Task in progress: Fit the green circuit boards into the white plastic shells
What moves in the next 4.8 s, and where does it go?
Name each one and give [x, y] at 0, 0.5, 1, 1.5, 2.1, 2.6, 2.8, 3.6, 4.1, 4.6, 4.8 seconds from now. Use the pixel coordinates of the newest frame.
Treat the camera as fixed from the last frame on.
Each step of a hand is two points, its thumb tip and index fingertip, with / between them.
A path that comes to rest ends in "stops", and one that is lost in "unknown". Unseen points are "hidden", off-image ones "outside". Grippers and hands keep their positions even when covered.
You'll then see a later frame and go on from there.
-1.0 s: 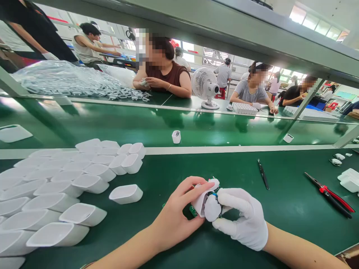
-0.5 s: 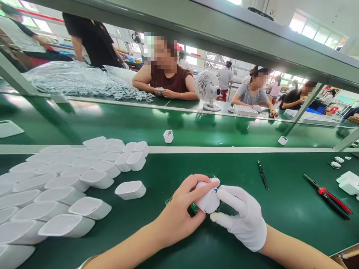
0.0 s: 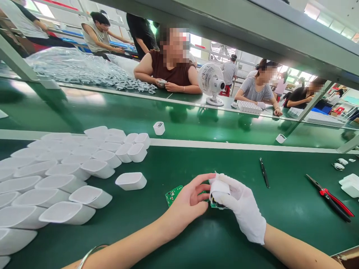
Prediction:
white plastic shell: [219, 190] [216, 187] [217, 196] [222, 205] [212, 188] [212, 187] [212, 186] [218, 193] [215, 189] [237, 143] [241, 135]
green circuit board with white pad: [218, 200] [217, 193] [218, 194] [225, 200] [215, 184] [212, 184] [213, 184] [217, 190] [215, 185] hidden hidden
black tweezers: [264, 172] [264, 172] [264, 172] [264, 172] [261, 165] [238, 185] [238, 185] [240, 189] [246, 200] [252, 214] [252, 214]
white plastic shell: [131, 181] [131, 181] [131, 181] [131, 181] [131, 181] [131, 181] [131, 181] [131, 181] [131, 181] [147, 175] [153, 173]
left hand: [212, 203]/[218, 178] [218, 200]/[217, 175] [219, 199]/[222, 181] [224, 203]/[221, 189] [210, 184]/[213, 188] [214, 187]/[206, 185] [215, 188]/[207, 186] [218, 193]/[212, 188] [216, 191]/[210, 186] [161, 174]/[160, 170] [148, 176]/[134, 180]
right hand: [215, 195]/[215, 175] [216, 209]/[217, 174] [216, 202]/[213, 179] [226, 218]/[219, 182] [260, 169]/[260, 170] [239, 186]/[229, 180] [238, 185]/[229, 180] [241, 188]/[231, 182] [243, 190]/[238, 180] unknown

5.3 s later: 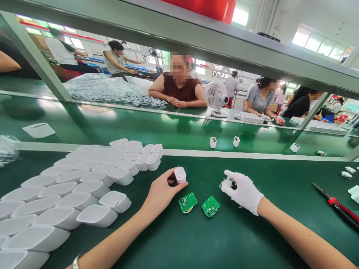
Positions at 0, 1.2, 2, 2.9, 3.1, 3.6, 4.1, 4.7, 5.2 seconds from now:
white plastic shell: [179, 176] [201, 209] [211, 239] [224, 159] [226, 150] stops
green circuit board with white pad: [227, 185] [211, 207] [215, 219] hidden hidden hidden hidden hidden hidden
white plastic shell: [115, 201] [115, 201] [115, 201] hidden hidden [172, 181] [190, 181] [202, 203] [205, 204]
green circuit board with white pad: [210, 207] [210, 207] [210, 207] [210, 207] [210, 207] [230, 193] [229, 192] [213, 206] [213, 206]
left hand: [189, 181]/[182, 169] [196, 207]/[212, 190] [218, 245]/[218, 191] [143, 190]/[149, 189] [156, 187]/[160, 182] [170, 185]/[173, 169] [192, 188]/[191, 172] [198, 203]/[213, 191] [203, 207]/[215, 192]
right hand: [224, 190]/[222, 182] [215, 211]/[206, 213] [210, 223]/[208, 208] unknown

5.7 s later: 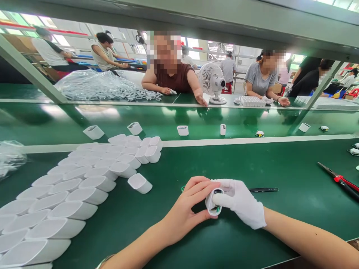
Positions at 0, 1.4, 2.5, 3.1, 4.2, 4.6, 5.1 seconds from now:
white plastic shell: [214, 202] [211, 193] [214, 198] [224, 140] [132, 124] stops
white plastic shell: [140, 183] [140, 183] [140, 183] hidden [177, 170] [175, 196] [171, 204]
green circuit board with white pad: [260, 134] [260, 134] [260, 134] [260, 134] [199, 153] [189, 183] [175, 202]
left hand: [215, 210]/[221, 186] [209, 216]/[218, 189] [202, 217]/[208, 200] [157, 174]/[148, 169] [184, 174]/[183, 157] [167, 209]/[179, 201] [165, 213]/[167, 206]
right hand: [210, 199]/[211, 202] [212, 200]/[206, 202] [221, 224]/[212, 204] [225, 141]/[229, 140] [202, 158]/[195, 145] [196, 190]/[181, 172] [180, 206]/[171, 216]

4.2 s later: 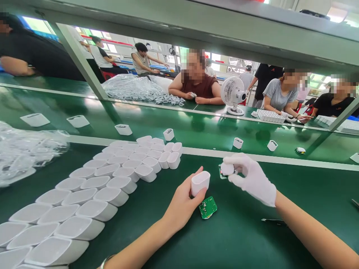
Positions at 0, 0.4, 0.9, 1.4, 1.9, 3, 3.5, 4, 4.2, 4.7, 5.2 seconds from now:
white plastic shell: [200, 183] [200, 216] [197, 227] [199, 225] [199, 222] [214, 208] [216, 189] [218, 190] [219, 196] [223, 198] [226, 203]
green circuit board with white pad: [227, 170] [223, 210] [202, 233] [208, 219] [210, 211] [223, 206] [217, 191] [219, 190] [220, 196] [224, 196] [228, 200]
left hand: [207, 190]/[206, 169] [191, 231]/[203, 223] [192, 237]/[193, 228] [193, 241]/[198, 230] [193, 239]/[200, 230] [203, 185]/[213, 181] [217, 203]/[214, 183] [217, 201]/[218, 189] [218, 208]/[222, 194] [222, 216]/[223, 208] [224, 215]/[225, 207]
right hand: [229, 176]/[223, 160] [230, 218]/[223, 197] [214, 237]/[203, 246] [220, 236]/[206, 241] [215, 234]/[204, 240] [213, 238]/[209, 207] [218, 199]/[215, 179] [217, 197]/[217, 186] [216, 208]/[219, 191] [216, 211]/[212, 200] [225, 185]/[218, 200]

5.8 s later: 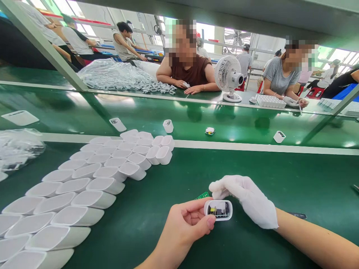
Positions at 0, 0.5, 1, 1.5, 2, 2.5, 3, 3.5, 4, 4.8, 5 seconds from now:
white plastic shell: [218, 210] [215, 207] [166, 155] [135, 124] stops
white plastic shell: [164, 155] [164, 155] [157, 155] [180, 167] [186, 180] [181, 201] [188, 201] [199, 208] [203, 196] [233, 143] [238, 134]
green circuit board with white pad: [210, 131] [210, 131] [210, 131] [176, 124] [193, 180] [189, 205] [195, 202] [204, 207] [204, 195] hidden hidden
white plastic shell: [153, 155] [153, 155] [153, 155] [153, 155] [153, 155] [153, 155] [153, 155] [153, 155] [153, 155] [159, 155] [182, 167]
green circuit board with white pad: [204, 197] [204, 197] [204, 197] [204, 197] [204, 197] [204, 197] [204, 197] [204, 197] [204, 197] [204, 197] [201, 208]
left hand: [217, 216]/[219, 205] [216, 211]/[218, 197] [160, 165]/[159, 157] [189, 173]/[182, 159] [204, 187]/[196, 171] [199, 195]/[199, 183] [203, 197]/[204, 184] [217, 215]/[214, 187] [214, 205]/[213, 182] [162, 161]/[162, 163] [183, 173]/[180, 178]
right hand: [219, 185]/[211, 203] [211, 216]/[205, 210] [196, 129]/[197, 126] [183, 130]/[185, 124] [213, 183]/[210, 163] [213, 210]/[199, 195] [207, 214]/[198, 191] [202, 213]/[199, 206] [204, 208]/[203, 183] [235, 147]/[237, 134] [199, 222]/[189, 192]

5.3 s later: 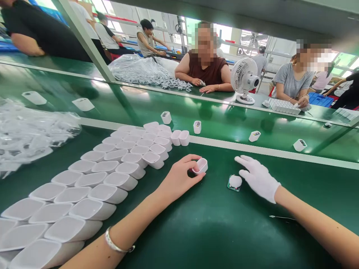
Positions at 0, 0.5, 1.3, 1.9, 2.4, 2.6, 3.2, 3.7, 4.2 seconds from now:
white plastic shell: [200, 166] [203, 169] [220, 195] [220, 195] [221, 197] [222, 198] [221, 198] [221, 199] [229, 210]
green circuit board with white pad: [234, 182] [238, 189] [232, 200] [231, 199] [232, 199] [233, 201] [232, 201] [232, 203] [235, 212]
left hand: [203, 173]/[195, 176] [210, 180]/[206, 164] [214, 197]/[229, 186] [215, 198]/[230, 188] [217, 200]/[231, 187] [218, 203]/[232, 188] [215, 201]/[231, 188] [213, 201]/[231, 189] [230, 210]/[240, 194]
right hand: [240, 172]/[233, 164] [245, 197]/[237, 179] [237, 210]/[232, 198] [237, 209]/[230, 196] [239, 208]/[231, 199] [239, 209]/[231, 203] [239, 213]/[234, 201] [237, 217]/[231, 202] [237, 222]/[225, 199]

